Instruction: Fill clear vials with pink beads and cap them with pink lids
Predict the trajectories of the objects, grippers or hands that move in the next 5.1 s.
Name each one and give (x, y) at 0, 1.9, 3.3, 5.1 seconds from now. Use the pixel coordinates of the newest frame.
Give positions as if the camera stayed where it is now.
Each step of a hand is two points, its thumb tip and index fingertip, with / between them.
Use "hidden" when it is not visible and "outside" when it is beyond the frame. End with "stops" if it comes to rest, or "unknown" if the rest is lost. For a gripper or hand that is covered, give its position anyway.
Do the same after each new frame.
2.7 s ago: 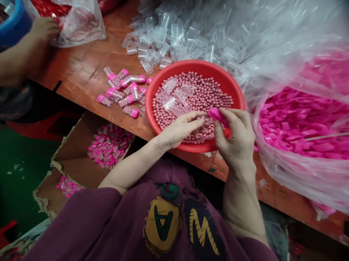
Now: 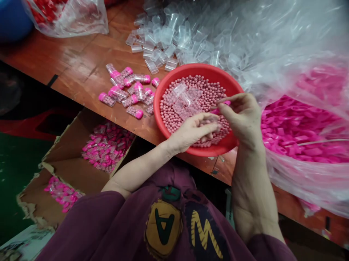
clear plastic vial: (211, 122) (204, 121) hidden (129, 88)
pink flip lid: (220, 108) (213, 117) hidden hidden
left hand: (222, 125)/(220, 121) (220, 117)/(212, 117) unknown
right hand: (215, 104)/(223, 103) (213, 123)/(222, 95) (197, 130)/(225, 103) (231, 148)/(230, 145)

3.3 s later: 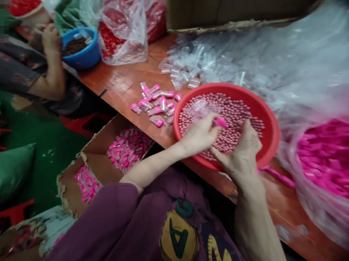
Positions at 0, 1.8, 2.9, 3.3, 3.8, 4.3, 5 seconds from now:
pink flip lid: hidden (262, 171) (236, 136) (232, 133) (237, 132) (230, 132) (238, 137)
right hand: (214, 144)/(244, 121) (256, 173)/(257, 169) (241, 141)/(243, 132) (237, 144)/(239, 137) (245, 139)/(240, 136) (242, 143)/(234, 133) (216, 151)/(238, 128)

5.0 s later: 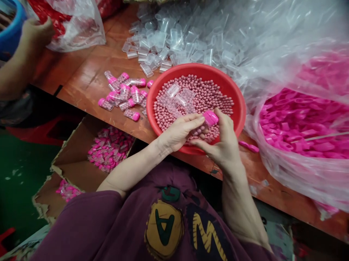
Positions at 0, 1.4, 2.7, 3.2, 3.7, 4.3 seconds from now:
pink flip lid: (249, 146) (249, 146) (240, 109) (208, 109) (214, 107) (204, 109)
left hand: (212, 113)/(208, 122) (183, 130)/(186, 134) (204, 126)/(210, 115) (203, 118)/(210, 117) (202, 119)/(207, 121) (210, 119)/(208, 119)
right hand: (192, 135)/(209, 108) (195, 129)/(191, 132) (229, 118)/(232, 105) (212, 118)/(212, 112) (218, 115)/(216, 110) (208, 120)/(205, 119)

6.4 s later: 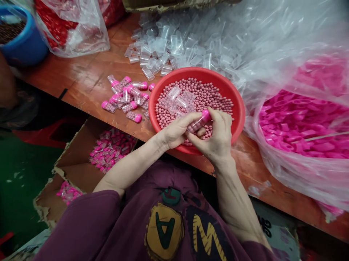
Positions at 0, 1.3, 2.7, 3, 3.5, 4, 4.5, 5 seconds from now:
clear plastic vial: (196, 124) (131, 121) stops
pink flip lid: (206, 115) (131, 129) stops
clear plastic vial: hidden hidden (201, 130) (200, 130) (198, 124) (203, 125) (211, 119) (209, 129)
bunch of pink lids: hidden hidden (282, 138) (288, 133) (245, 135) (258, 144) stops
left hand: (208, 111)/(202, 127) (191, 123)/(192, 123) (216, 133)/(204, 125) (216, 133)/(204, 125) (208, 129)/(203, 120) (202, 125)/(210, 117) (217, 118)/(221, 116) (214, 123)/(217, 121)
right hand: (190, 130)/(205, 108) (242, 125)/(240, 115) (263, 135)/(288, 126) (273, 130)/(288, 123) (232, 135)/(240, 123) (236, 117)/(229, 112) (254, 128)/(249, 122) (243, 137)/(241, 132)

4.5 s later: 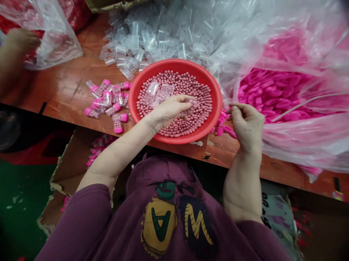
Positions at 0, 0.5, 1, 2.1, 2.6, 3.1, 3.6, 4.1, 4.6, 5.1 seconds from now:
clear plastic vial: (189, 105) (190, 115) (189, 113) (190, 110) (186, 110) (190, 115) (181, 110) (173, 108) (99, 89) (99, 89)
pink flip lid: hidden (230, 113) (198, 106) (195, 102) (193, 106) (197, 115) (187, 104) (179, 102) (103, 82) (103, 82)
clear plastic vial: hidden hidden hidden hidden hidden hidden hidden hidden (152, 86) (165, 96)
left hand: (195, 103)/(198, 101) (193, 109)/(195, 107) (197, 111)/(196, 105) (197, 107)/(198, 104) (199, 108)/(200, 106) (202, 118)/(202, 115) (200, 105)/(193, 105) (185, 99)/(184, 102) (147, 87)/(149, 79) (177, 108)/(182, 111)
right hand: (233, 108)/(229, 102) (227, 118)/(225, 114) (205, 115)/(199, 104) (199, 104)/(196, 101) (201, 103)/(195, 109) (200, 91)/(185, 88) (181, 119)/(187, 99) (176, 118)/(182, 97) (175, 107)/(174, 99) (229, 97)/(234, 90)

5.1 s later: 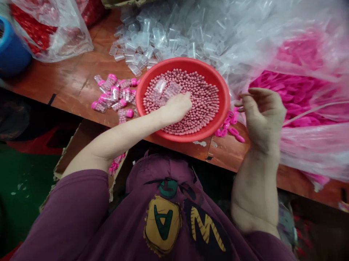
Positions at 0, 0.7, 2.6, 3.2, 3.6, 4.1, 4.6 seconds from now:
clear plastic vial: (172, 94) (194, 112) (186, 111) stops
pink flip lid: hidden (225, 123) hidden (192, 100) stops
left hand: (183, 108)/(188, 111) (196, 112)/(200, 112) (184, 104)/(191, 103) (192, 108)/(195, 108) stops
right hand: (237, 98)/(243, 92) (221, 123)/(221, 119) unknown

